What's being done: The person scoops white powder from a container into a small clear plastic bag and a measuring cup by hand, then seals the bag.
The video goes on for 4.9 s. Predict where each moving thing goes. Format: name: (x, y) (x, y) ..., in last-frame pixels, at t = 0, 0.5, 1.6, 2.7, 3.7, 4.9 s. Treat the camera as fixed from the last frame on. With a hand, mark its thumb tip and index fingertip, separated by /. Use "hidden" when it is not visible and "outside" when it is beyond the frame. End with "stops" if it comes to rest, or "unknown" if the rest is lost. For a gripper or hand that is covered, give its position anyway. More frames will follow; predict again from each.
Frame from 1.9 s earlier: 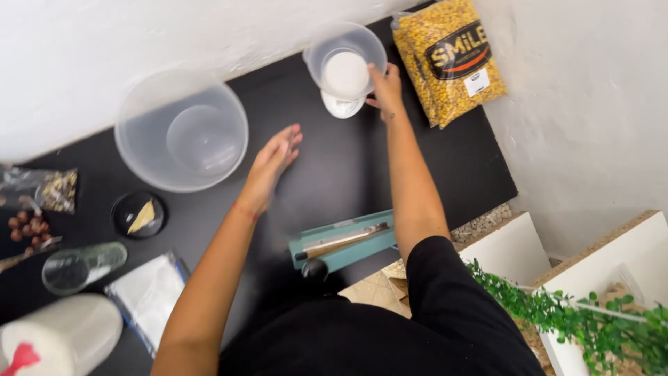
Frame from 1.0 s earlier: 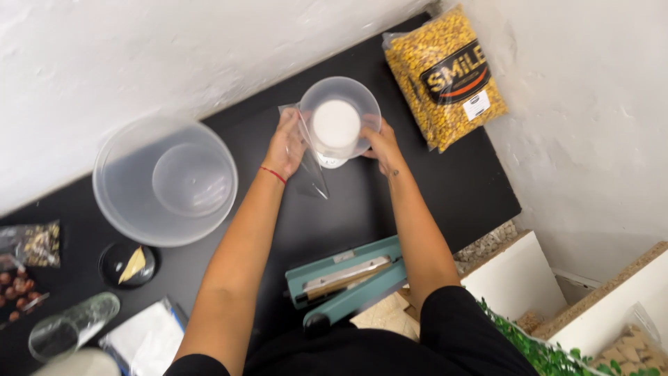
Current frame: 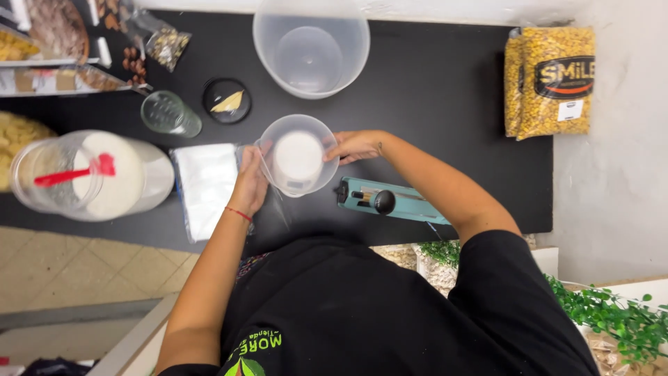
small clear plastic bag: (271, 196) (234, 237) (177, 296) (226, 292) (305, 325) outside
left hand: (256, 148)/(260, 156) (217, 210)/(221, 212) (172, 282)/(178, 282) (211, 312)/(215, 296) (260, 322)/(265, 318) (249, 353)/(261, 305)
right hand: (322, 161)/(314, 143) (311, 226)/(307, 219) (282, 222)/(290, 198) (258, 273)/(253, 279) (331, 278)/(294, 280) outside

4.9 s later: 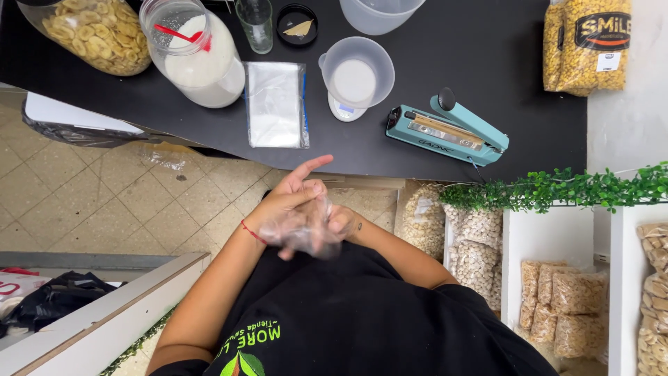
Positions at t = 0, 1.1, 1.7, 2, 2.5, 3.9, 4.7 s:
small clear plastic bag: (308, 228) (178, 115) (154, 105) (153, 108) (102, 43) outside (69, 11)
red plastic scoop: (185, 37) (176, 40) (170, 37) (166, 36) (175, 12) outside outside
left hand: (321, 188)/(331, 158) (165, 87)/(134, 49) (179, 66)/(149, 35) (179, 67)/(149, 36) (97, 57)/(94, 36) (65, 29)/(63, 16) (75, 40)/(71, 40)
right hand: (334, 236)/(305, 243) (188, 49)/(189, 41) (187, 37)/(193, 33) (172, 34)/(178, 34) outside outside outside

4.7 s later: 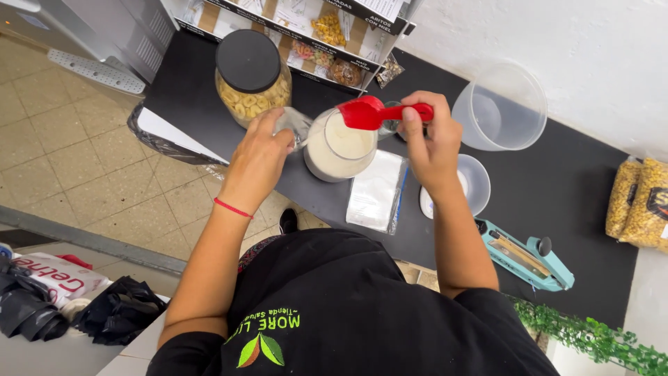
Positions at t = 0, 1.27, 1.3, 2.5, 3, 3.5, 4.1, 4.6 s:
small clear plastic bag: (293, 127) (298, 127) (298, 126) (294, 124) (294, 123) (312, 115) (313, 104) (324, 98)
red plastic scoop: (380, 113) (364, 135) (365, 135) (306, 114) (390, 113) (336, 140) (368, 135) (380, 137)
left hand: (288, 150)/(285, 149) (296, 162)/(298, 160) (295, 159)/(296, 157) (295, 145)/(284, 150) (285, 142)/(284, 139) (298, 134)/(298, 132) (300, 125)/(300, 123) (309, 107)/(305, 114)
right hand: (409, 109)/(405, 102) (388, 113)/(380, 116) (392, 112)/(384, 115) (304, 99)/(306, 98) (429, 113)/(421, 109) (344, 133)/(340, 130) (408, 117)/(394, 120) (422, 124)/(410, 131)

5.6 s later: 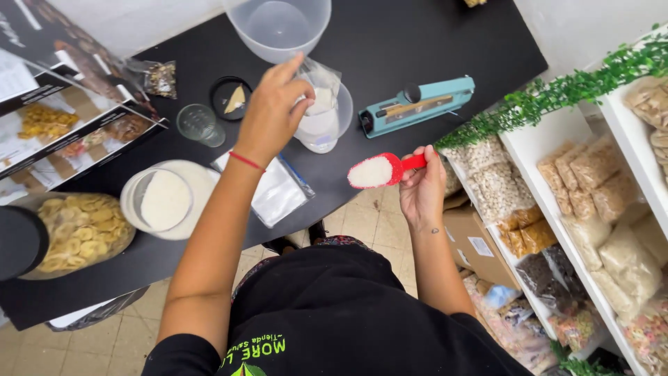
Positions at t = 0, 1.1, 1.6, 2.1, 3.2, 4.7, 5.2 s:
small clear plastic bag: (319, 94) (323, 105) (319, 106) (315, 114) (323, 124) stops
red plastic scoop: (388, 168) (343, 79) (390, 128) (393, 131) (399, 143) (155, 204) (172, 201)
left hand: (309, 100)/(306, 103) (324, 119)/(320, 119) (322, 132)/(321, 130) (318, 139)/(323, 130) (304, 162)/(315, 134) (197, 219)/(119, 198) (198, 220)/(119, 197)
right hand: (430, 146)/(417, 156) (345, 79)/(345, 77) (431, 113)/(415, 115) (434, 115)/(418, 117) (450, 129)/(433, 127) (152, 177)/(157, 185) (198, 174)/(195, 182)

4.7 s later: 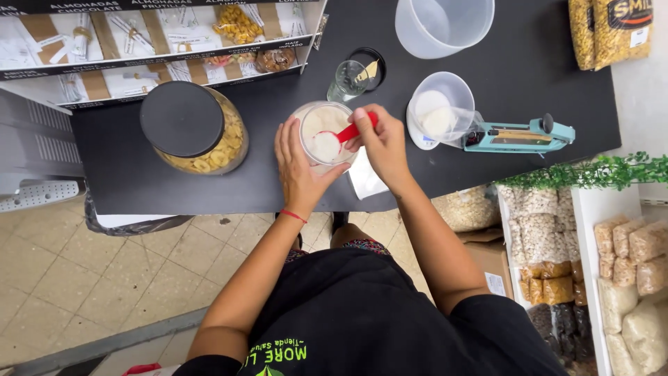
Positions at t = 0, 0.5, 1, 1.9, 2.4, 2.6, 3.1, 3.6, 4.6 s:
small clear plastic bag: (449, 123) (449, 123) (449, 123) (449, 123) (455, 125) (451, 128) (443, 122) (452, 121) (459, 133)
red plastic scoop: (342, 137) (350, 140) (351, 134) (526, 161) (544, 153) (542, 148) (545, 140) (548, 140) (535, 147)
clear jar of white powder: (324, 135) (325, 137) (324, 139) (311, 139) stops
left hand: (349, 165)/(298, 120) (348, 167)/(299, 119) (348, 170)/(299, 120) (466, 147)/(470, 142) (479, 139)/(480, 135) (472, 134)/(471, 130) (462, 141)/(466, 124) (460, 130)/(469, 132) (482, 120)/(491, 127)
right hand: (359, 112)/(350, 121) (392, 125)/(378, 131) (394, 126)/(383, 128) (579, 171)/(564, 167) (596, 161)/(581, 160) (592, 152)/(577, 151) (594, 142)/(579, 142) (596, 142)/(582, 142) (580, 153)/(567, 152)

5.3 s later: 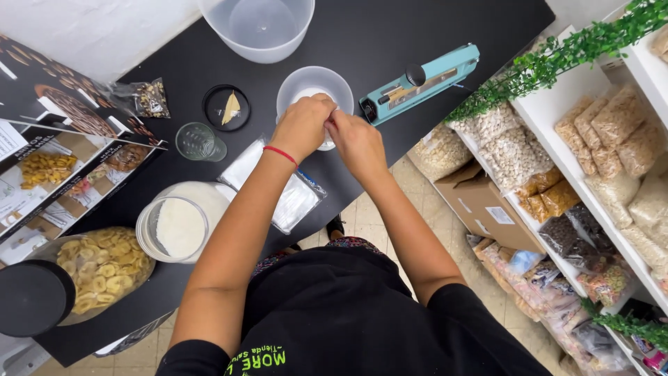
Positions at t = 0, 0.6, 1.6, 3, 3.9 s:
small clear plastic bag: (322, 123) (341, 133) (330, 133) stops
red plastic scoop: (404, 131) (408, 141) hidden (207, 207) (397, 161)
left hand: (318, 125)/(330, 122) (327, 131)/(342, 122) (227, 242)/(147, 253) (221, 247)/(142, 239) (317, 178)/(337, 165)
right hand: (326, 125)/(333, 124) (438, 135)/(434, 133) (178, 229)/(174, 227) (235, 175)/(231, 186) (443, 154)/(430, 157)

